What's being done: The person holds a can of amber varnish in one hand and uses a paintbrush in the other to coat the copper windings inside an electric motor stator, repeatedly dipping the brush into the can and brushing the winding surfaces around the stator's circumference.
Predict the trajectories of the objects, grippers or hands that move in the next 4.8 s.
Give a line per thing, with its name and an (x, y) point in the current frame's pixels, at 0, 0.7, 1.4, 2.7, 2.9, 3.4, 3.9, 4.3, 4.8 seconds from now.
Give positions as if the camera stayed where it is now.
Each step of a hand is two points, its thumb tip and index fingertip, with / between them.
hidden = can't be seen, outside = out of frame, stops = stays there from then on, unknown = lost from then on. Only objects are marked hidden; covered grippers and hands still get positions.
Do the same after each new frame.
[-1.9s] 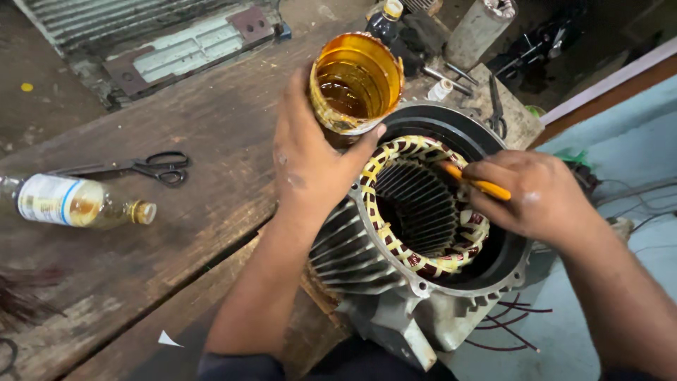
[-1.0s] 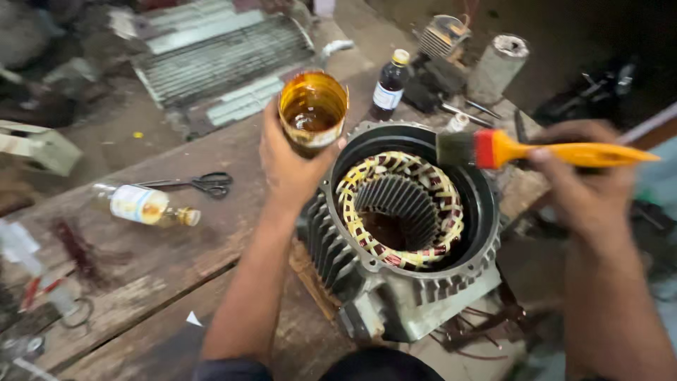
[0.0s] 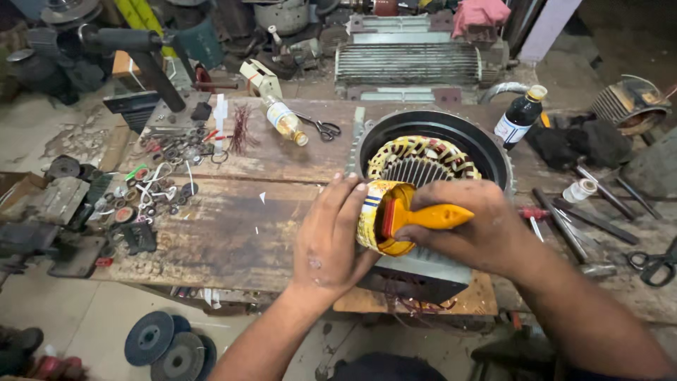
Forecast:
open can of amber varnish: (383, 218) (411, 212) (437, 189) (356, 127) (357, 126) (359, 117) stops
orange-handled paintbrush: (419, 218) (487, 163) (505, 99) (436, 108) (430, 114) (447, 113) (426, 145) (424, 149) (421, 148)
left hand: (377, 245)/(362, 186) (411, 244)/(378, 189) (452, 217)/(403, 177) (373, 126)/(329, 122) (373, 127)/(328, 120) (374, 131)/(324, 117) (375, 131)/(322, 111) stops
right hand: (407, 237)/(417, 207) (499, 167)/(496, 146) (531, 83)/(519, 81) (439, 113)/(430, 105) (440, 118)/(430, 113) (456, 120)/(444, 116) (439, 150)/(426, 144) (438, 154)/(423, 150) (437, 152)/(425, 145)

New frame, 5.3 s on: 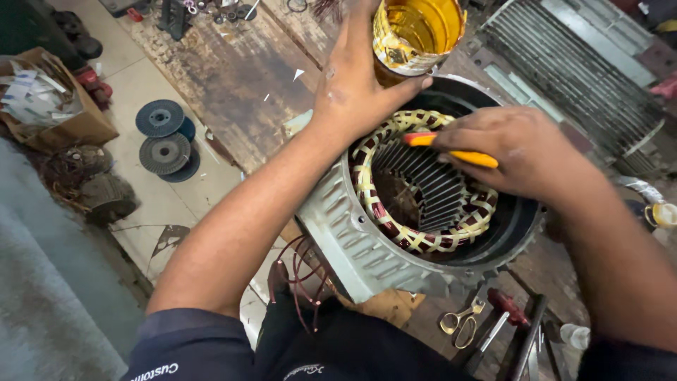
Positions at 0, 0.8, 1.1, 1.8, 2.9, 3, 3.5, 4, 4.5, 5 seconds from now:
open can of amber varnish: (416, 37) (412, 30) (409, 30) (442, 76) (444, 75) (443, 73) (440, 69) (420, 48) (394, 27) (396, 35)
orange-handled paintbrush: (444, 146) (497, 128) (460, 145) (525, 57) (561, 61) (571, 56) (555, 87) (606, 79) (471, 104) (443, 144)
left hand: (423, 80)/outside (420, 79)/outside (420, 80)/outside (419, 115)/(426, 22) (416, 113)/(433, 19) (417, 113)/(434, 20) (423, 112)/(425, 18) (422, 98)/(393, 2) (403, 77)/outside (406, 77)/outside
right hand: (456, 165)/(450, 146) (490, 139)/(482, 121) (459, 160)/(454, 143) (515, 65)/(530, 41) (558, 56)/(579, 48) (573, 51)/(593, 43) (552, 109)/(556, 84) (632, 82)/(643, 67) (472, 119)/(459, 103) (458, 157)/(441, 141)

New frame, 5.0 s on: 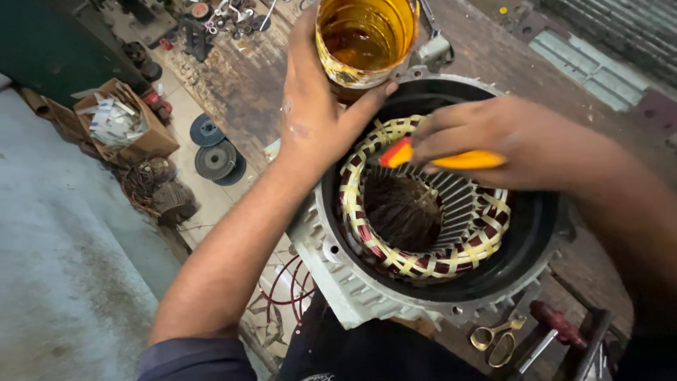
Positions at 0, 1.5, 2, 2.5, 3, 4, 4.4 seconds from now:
open can of amber varnish: (365, 44) (368, 35) (361, 46) (288, 111) (322, 117) (389, 83) (497, 63)
orange-handled paintbrush: (434, 157) (447, 131) (603, 112) (337, 101) (354, 143) (522, 271) (439, 307)
left hand: (386, 86)/(313, 15) (391, 82)/outside (383, 96)/(315, 4) (290, 155)/(258, 49) (314, 151)/(293, 45) (361, 109)/(403, 7) (446, 113)/outside
right hand: (452, 171)/(431, 154) (459, 140)/(455, 123) (587, 105)/(612, 86) (315, 108)/(353, 90) (329, 154)/(368, 140) (533, 291)/(563, 303) (442, 325)/(457, 330)

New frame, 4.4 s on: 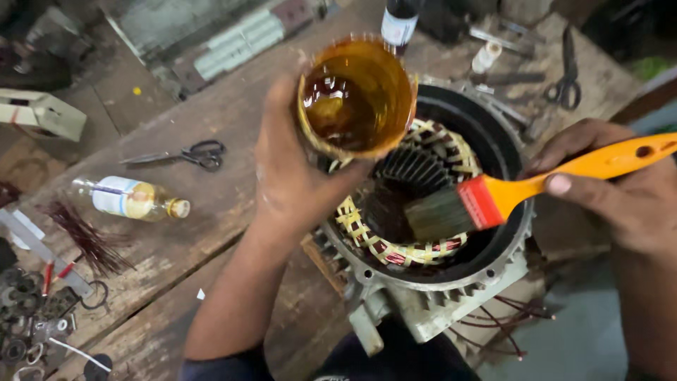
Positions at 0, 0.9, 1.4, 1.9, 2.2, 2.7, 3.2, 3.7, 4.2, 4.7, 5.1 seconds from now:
open can of amber varnish: (355, 99) (382, 95) (376, 113) (379, 110) (384, 97) (383, 85) (372, 84) (371, 84) (367, 83) (400, 105) (440, 162)
orange-handled paintbrush: (534, 185) (482, 266) (464, 211) (458, 205) (460, 210) (505, 233) (498, 212) (495, 210) (508, 201) (638, 112) (524, 138)
left hand: (372, 151)/(297, 71) (384, 146)/(327, 61) (376, 155)/(351, 89) (378, 155)/(350, 72) (388, 141)/(335, 58) (365, 138)/(338, 66) (362, 123)/(340, 61) (360, 114)/(339, 60) (357, 119)/(329, 50) (394, 151)/(363, 57) (416, 206)/(417, 114)
right hand: (556, 184)/(555, 173) (503, 265)/(496, 252) (455, 227)/(448, 218) (455, 223)/(440, 230) (467, 216)/(445, 220) (509, 230)/(484, 224) (504, 228)/(482, 216) (499, 229)/(477, 213) (508, 225)/(477, 206) (668, 108)/(649, 88) (511, 147)/(523, 123)

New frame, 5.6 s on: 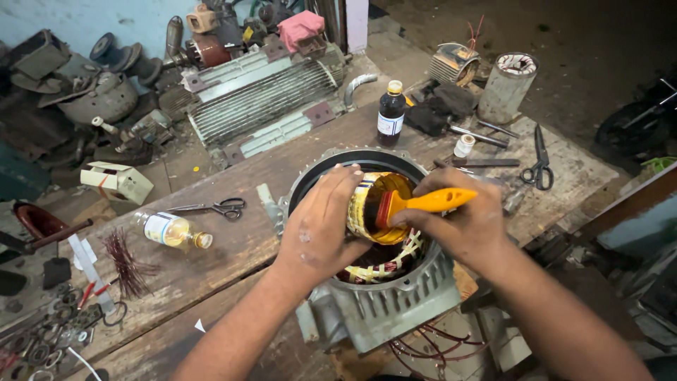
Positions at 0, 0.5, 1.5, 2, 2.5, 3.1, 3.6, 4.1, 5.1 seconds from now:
open can of amber varnish: (378, 207) (369, 208) (330, 152) (320, 147) (326, 150) (319, 144) (319, 143) (294, 165) (375, 225)
orange-handled paintbrush: (417, 205) (441, 202) (512, 235) (477, 267) (431, 232) (406, 228) (495, 244) (449, 221) (427, 201)
left hand: (364, 243)/(358, 174) (355, 246)/(347, 176) (333, 189)/(303, 128) (319, 189)/(288, 133) (327, 197)/(300, 133) (323, 188)/(288, 132) (331, 180)/(291, 127) (319, 204)/(265, 146) (377, 256)/(345, 202)
right hand: (400, 219)/(422, 196) (438, 204)/(448, 192) (542, 208)/(552, 222) (465, 273)/(490, 254) (413, 243)/(420, 223) (395, 246)/(399, 215) (479, 243)/(503, 236) (429, 220)/(441, 213) (422, 220)/(435, 190)

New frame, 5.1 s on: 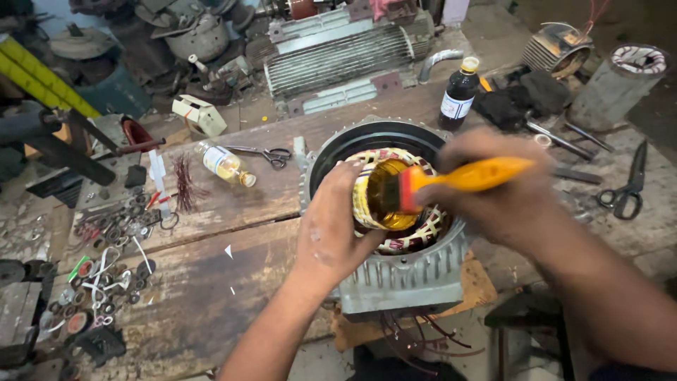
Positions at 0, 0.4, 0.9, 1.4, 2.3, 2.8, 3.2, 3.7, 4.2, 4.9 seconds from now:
open can of amber varnish: (385, 196) (401, 185) (400, 188) (388, 192) (344, 202) (338, 204) (334, 204) (306, 134) (356, 94) (371, 143)
orange-handled paintbrush: (444, 184) (441, 190) (491, 159) (533, 153) (503, 156) (504, 172) (516, 148) (474, 161) (468, 144) (448, 145)
left hand: (382, 228)/(358, 164) (393, 221)/(373, 159) (394, 227)/(370, 163) (383, 230)/(351, 166) (364, 225)/(308, 174) (366, 226)/(306, 177) (361, 228)/(302, 179) (341, 178)/(273, 122) (384, 116)/(321, 73) (400, 168)/(335, 130)
right hand: (434, 202)/(456, 174) (422, 200)/(437, 176) (503, 148)/(512, 140) (569, 134)/(572, 141) (490, 159)/(509, 146) (477, 189)/(489, 172) (478, 154)/(496, 134) (455, 167)/(470, 157) (456, 147)/(470, 136) (429, 156)/(447, 137)

